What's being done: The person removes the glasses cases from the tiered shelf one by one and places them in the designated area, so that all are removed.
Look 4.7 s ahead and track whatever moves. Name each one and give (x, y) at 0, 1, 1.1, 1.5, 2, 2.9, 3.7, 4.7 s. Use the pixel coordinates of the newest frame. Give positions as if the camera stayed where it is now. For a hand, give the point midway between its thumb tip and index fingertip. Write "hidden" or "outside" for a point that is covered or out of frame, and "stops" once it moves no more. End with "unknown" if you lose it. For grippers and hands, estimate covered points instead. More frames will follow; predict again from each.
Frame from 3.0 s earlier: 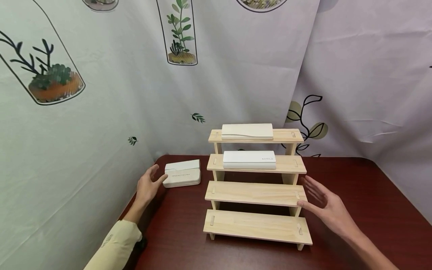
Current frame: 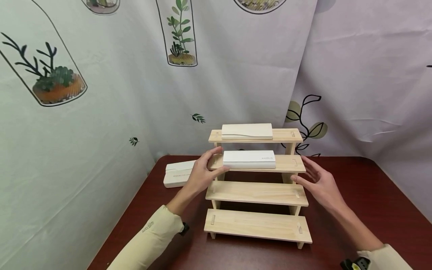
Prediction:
white rectangular glasses case: (249, 159) (249, 159) (249, 159) (249, 159) (249, 159) (247, 159) (240, 162) (227, 166)
left hand: (223, 159) (225, 159) (225, 160) (226, 159) (226, 159) (224, 159) (217, 164) (203, 168)

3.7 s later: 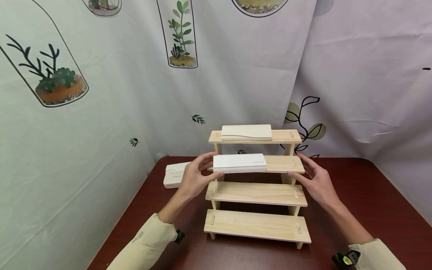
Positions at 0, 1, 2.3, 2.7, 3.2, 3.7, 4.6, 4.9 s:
white rectangular glasses case: (240, 163) (227, 166) (208, 174) (204, 177) (200, 181) (194, 184) (184, 185) (182, 185)
left hand: (217, 164) (203, 168) (183, 176) (180, 180) (175, 184) (170, 188) (160, 190) (158, 189)

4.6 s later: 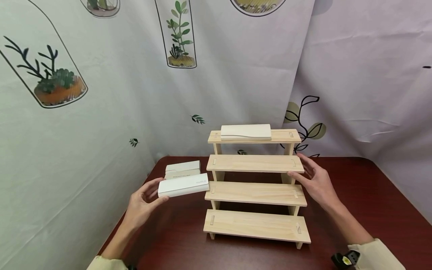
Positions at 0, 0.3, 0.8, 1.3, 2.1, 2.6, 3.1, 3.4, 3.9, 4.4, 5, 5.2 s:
white rectangular glasses case: (184, 185) (181, 185) (180, 188) (180, 191) stops

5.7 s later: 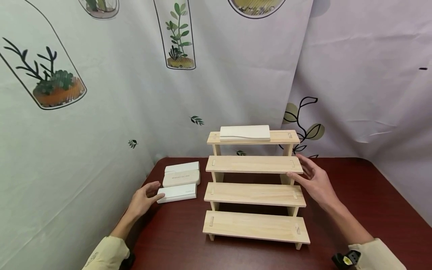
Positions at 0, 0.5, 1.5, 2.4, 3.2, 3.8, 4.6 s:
left hand: (156, 189) (161, 181) (181, 158) (202, 140) (215, 132) (220, 131) (222, 133)
right hand: (292, 164) (293, 162) (294, 160) (294, 152) (294, 140) (291, 135) (291, 135)

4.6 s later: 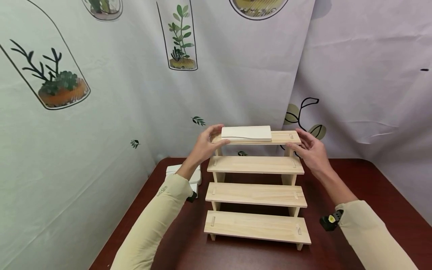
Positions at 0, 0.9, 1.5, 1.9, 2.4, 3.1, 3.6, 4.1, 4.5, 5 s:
cream glasses case with wavy flap: (246, 133) (240, 135) (233, 137) (226, 142) (218, 149) (210, 171) (201, 182) (189, 188) (183, 191) (179, 196)
left hand: (223, 133) (217, 134) (209, 138) (201, 143) (192, 151) (184, 172) (174, 184) (164, 192) (158, 196) (154, 200)

